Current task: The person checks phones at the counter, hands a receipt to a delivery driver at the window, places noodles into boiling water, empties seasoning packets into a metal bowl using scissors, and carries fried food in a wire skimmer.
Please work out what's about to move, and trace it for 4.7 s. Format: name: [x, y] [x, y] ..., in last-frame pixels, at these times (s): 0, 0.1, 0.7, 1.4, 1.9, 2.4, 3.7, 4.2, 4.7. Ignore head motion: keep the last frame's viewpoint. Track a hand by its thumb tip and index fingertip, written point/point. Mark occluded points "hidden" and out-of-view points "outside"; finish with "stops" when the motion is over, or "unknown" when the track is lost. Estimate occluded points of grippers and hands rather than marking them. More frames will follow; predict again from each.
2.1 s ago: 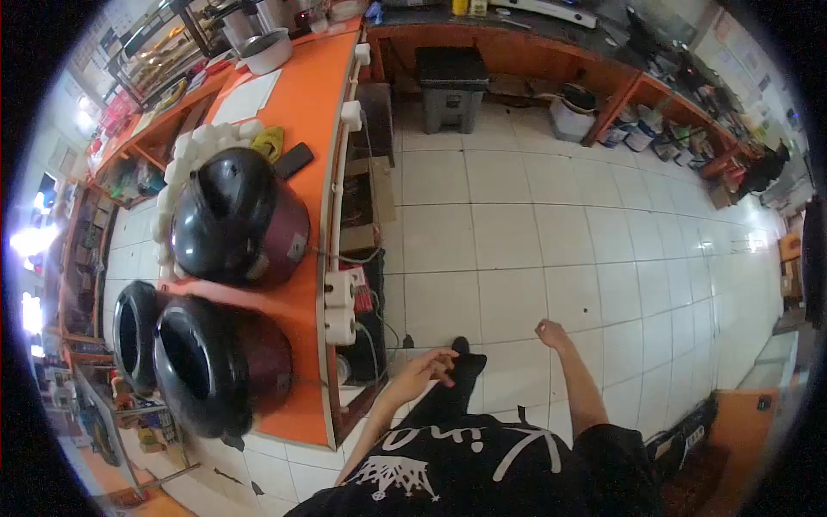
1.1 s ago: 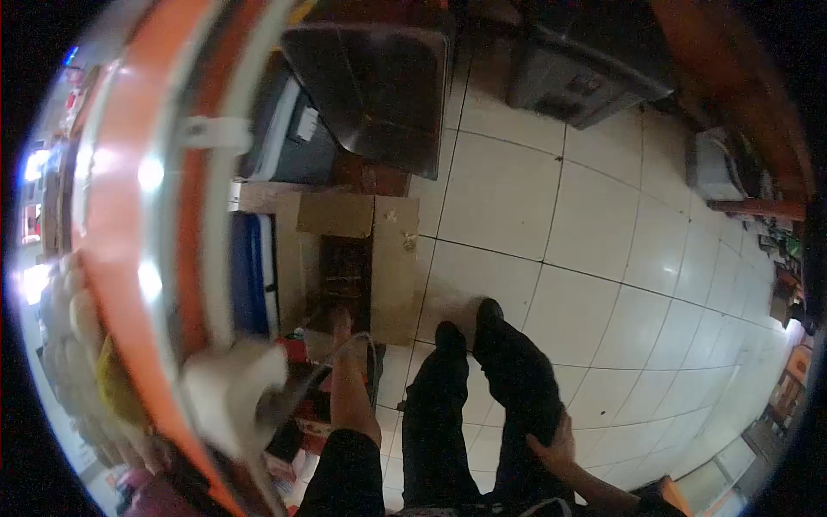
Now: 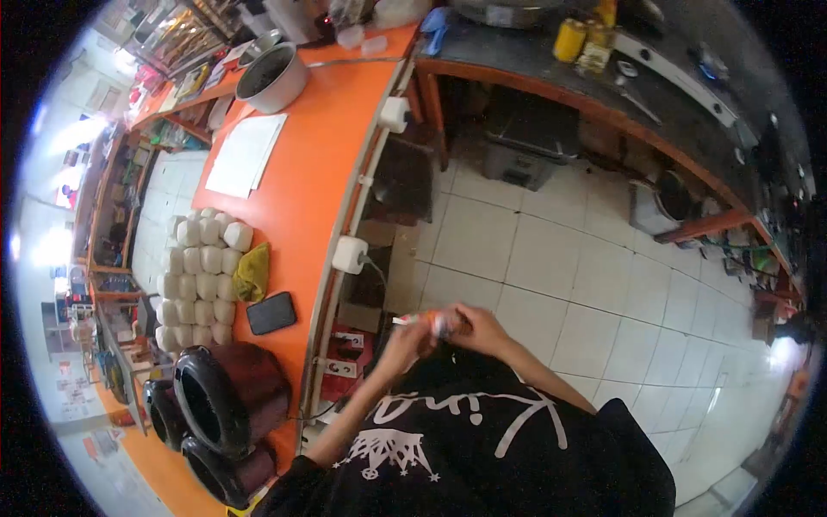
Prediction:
instant noodle wrapper: [426, 322] [463, 303] [667, 289] [704, 148] [706, 126] [713, 95] [732, 90] [741, 97] [745, 101]
left hand: [420, 320]/[428, 331] [423, 285]/[422, 285] [653, 287]/[651, 281] [702, 152]/[702, 143] [702, 128]/[702, 124] [702, 99]/[695, 94] [726, 95]/[725, 84] [737, 97]/[734, 93] [744, 107]/[740, 97]
right hand: [453, 340]/[450, 305] [480, 324]/[477, 291] [652, 305]/[674, 297] [707, 159]/[706, 152] [710, 125]/[708, 126] [728, 89]/[723, 86] [739, 93]/[737, 86] [745, 100]/[744, 94] [750, 104]/[747, 98]

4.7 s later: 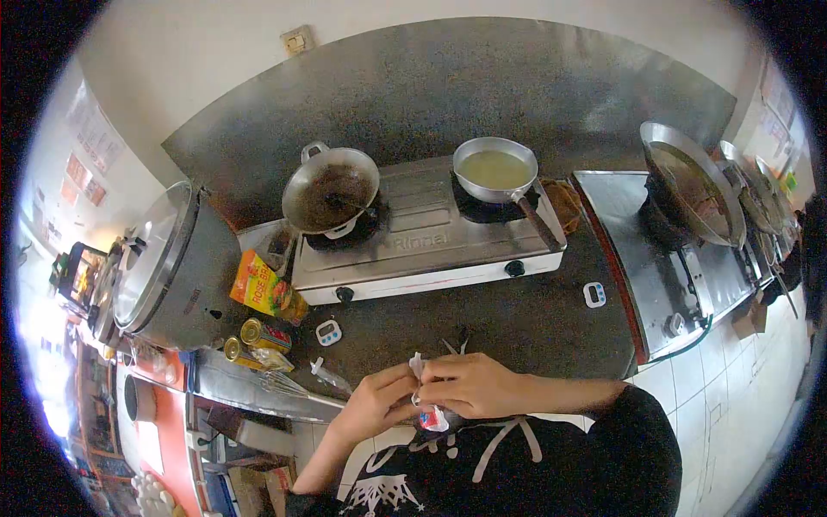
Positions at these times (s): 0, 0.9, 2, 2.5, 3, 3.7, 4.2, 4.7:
instant noodle wrapper: [428, 398] [431, 417] [433, 414] [433, 400] [436, 408] [442, 418] [438, 409] [424, 431]
left hand: [425, 412]/[416, 390] [425, 420]/[417, 413] [406, 440]/[404, 430] [437, 436]/[406, 365] [441, 438]/[442, 383] [446, 453]/[458, 420] [441, 437]/[450, 390] [401, 464]/[447, 426]
right hand: [436, 408]/[423, 398] [448, 417]/[437, 404] [464, 410]/[460, 403] [452, 382]/[452, 381] [460, 419]/[438, 392] [469, 429]/[438, 419] [465, 405]/[447, 394] [450, 434]/[418, 419]

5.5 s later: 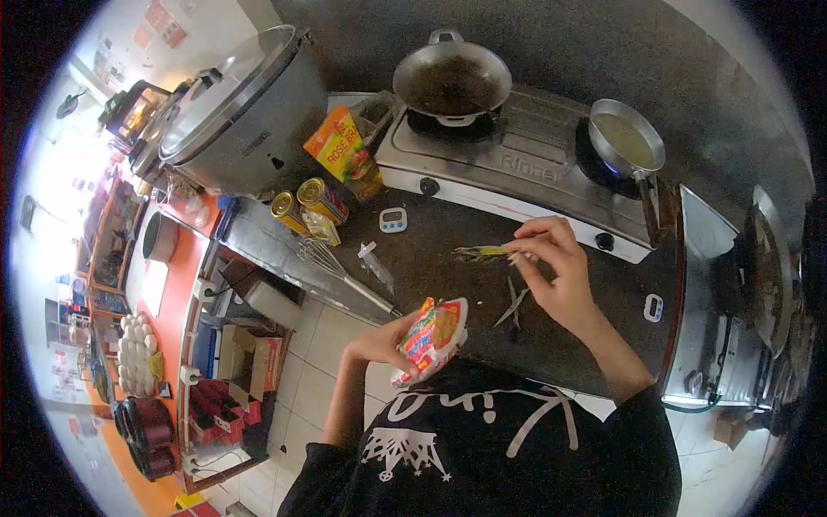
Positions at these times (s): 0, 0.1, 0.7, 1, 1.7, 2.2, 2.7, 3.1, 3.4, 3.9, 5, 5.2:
instant noodle wrapper: [430, 340] [431, 330] [537, 253] [609, 168] [652, 98] [657, 103] [646, 100] [665, 94] [658, 96] [622, 98] [519, 175] [312, 308]
yellow noodle block: [446, 323] [444, 314] hidden hidden hidden hidden hidden hidden hidden [650, 134] [575, 143] [575, 143]
silver seasoning sachet: [485, 252] [492, 263] [493, 276] stops
left hand: [418, 379]/[439, 316] [424, 371]/[434, 306] [531, 286]/[521, 212] [599, 198]/[602, 130] [645, 121]/[655, 75] [661, 87]/[652, 75] [634, 71]/[627, 78] [664, 118]/[671, 66] [642, 101]/[662, 65] [621, 88]/[639, 82] [513, 193]/[509, 159] [324, 305]/[319, 286]
right hand: [513, 268]/[509, 250] [506, 277]/[504, 253] [561, 248]/[551, 222] [631, 175]/[624, 138] [663, 109]/[664, 95] [670, 115]/[674, 102] [669, 114]/[671, 102] [669, 107]/[672, 102] [666, 104]/[666, 104] [660, 138]/[667, 136] [508, 154]/[522, 128] [292, 317]/[289, 298]

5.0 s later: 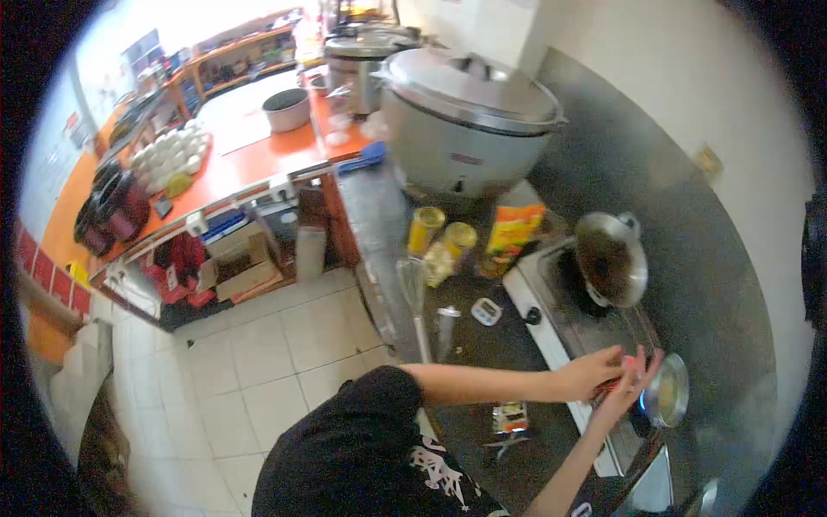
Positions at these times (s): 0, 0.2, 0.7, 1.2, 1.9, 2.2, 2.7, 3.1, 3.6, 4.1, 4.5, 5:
instant noodle wrapper: [620, 379] [414, 335] [395, 318] [386, 311] hidden hidden hidden hidden hidden hidden hidden hidden
steel mixing bowl: hidden hidden hidden hidden [279, 64] [316, 72] [313, 69] [260, 84] [305, 217] [502, 398] [547, 493] [550, 496]
metal fork: hidden hidden hidden hidden hidden hidden [322, 78] [278, 96] [315, 248] [472, 366] [485, 378] [495, 388]
black trash bin lid: hidden hidden [383, 298] [373, 277] hidden hidden hidden hidden hidden hidden hidden hidden
left hand: [605, 384]/[623, 364] [418, 338]/[425, 319] [221, 378]/[228, 384] [211, 369]/[215, 374] [233, 159]/[233, 154] [247, 150]/[242, 148] [247, 149]/[242, 148] [249, 98]/[249, 91] [308, 237]/[316, 237] [465, 368]/[483, 379] [490, 428]/[505, 438] [475, 402]/[486, 415]
right hand: [631, 364]/[646, 353] [401, 331]/[411, 313] [371, 340]/[369, 343] [394, 304]/[388, 306] [281, 117]/[277, 125] [318, 78]/[323, 83] [320, 79]/[320, 81] [279, 98]/[284, 96] [315, 252]/[335, 252] [478, 449]/[501, 448] outside [534, 516]/outside

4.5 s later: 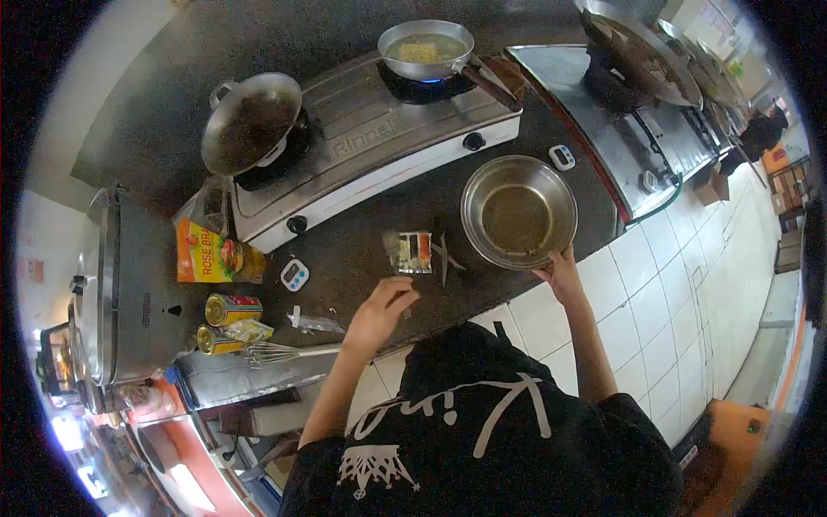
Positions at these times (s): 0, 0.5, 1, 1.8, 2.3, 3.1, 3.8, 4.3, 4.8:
silver seasoning sachet: [410, 252] [410, 252] [412, 245] [440, 263] [452, 211] [514, 180] [524, 180] [523, 189] [515, 201]
metal fork: [344, 310] [373, 274] [379, 279] stops
scissors: [445, 257] [445, 257] [447, 259] [487, 294] [536, 247] [554, 223] [549, 212] [545, 201] [540, 200]
left hand: [403, 308]/[415, 295] [384, 303]/[402, 290] [421, 260]/[413, 222] [432, 264]/[458, 255] [463, 208]/[447, 202] [530, 178]/[500, 171] [538, 187]/[522, 172] [541, 197]/[525, 186] [524, 212]/[506, 196]
right hand: [549, 249]/[554, 234] [540, 244]/[551, 222] [464, 271]/[452, 241] [507, 305]/[501, 287] [546, 277]/[547, 251] [561, 232]/[557, 218] [552, 222]/[565, 182] [553, 217]/[554, 174] [548, 212]/[546, 182]

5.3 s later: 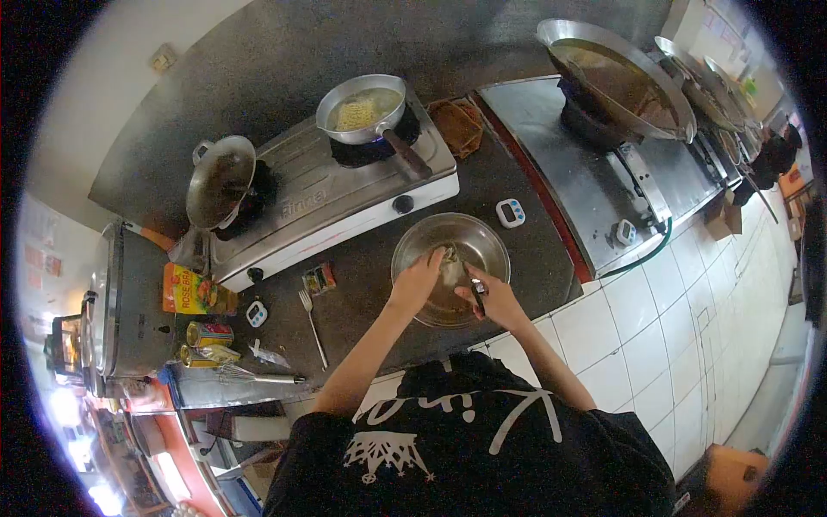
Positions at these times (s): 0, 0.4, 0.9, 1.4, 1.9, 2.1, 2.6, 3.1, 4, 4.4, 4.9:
silver seasoning sachet: [446, 257] [452, 264] [459, 273] [453, 267] [445, 260] [443, 260] [375, 281] [361, 315] stops
clear oil and sauce sachet: [319, 279] [319, 279] [319, 279] [319, 279] [319, 279] [319, 279] [319, 279] [322, 278] [388, 295] [440, 280] [428, 262]
scissors: [473, 286] [473, 287] [482, 286] [493, 288] [477, 291] [482, 290] [429, 301] [363, 329] [411, 263] [481, 267] [469, 298]
left hand: [435, 272]/[437, 250] [433, 267]/[438, 249] [456, 280]/[449, 261] [452, 265]/[449, 255] [441, 258]/[440, 253] [437, 259]/[435, 254] [366, 286]/[361, 283] [321, 288]/[308, 269] [372, 297]/[370, 274] [441, 287]/[445, 274] [443, 279]/[423, 253]
right hand: [455, 295]/[466, 266] [457, 295]/[468, 266] [467, 295]/[481, 268] [476, 294]/[491, 267] [462, 298]/[469, 273] [463, 300]/[470, 272] [410, 308]/[415, 271] [350, 338]/[361, 294] [386, 284]/[397, 272] [454, 278]/[467, 270] [460, 327]/[479, 305]

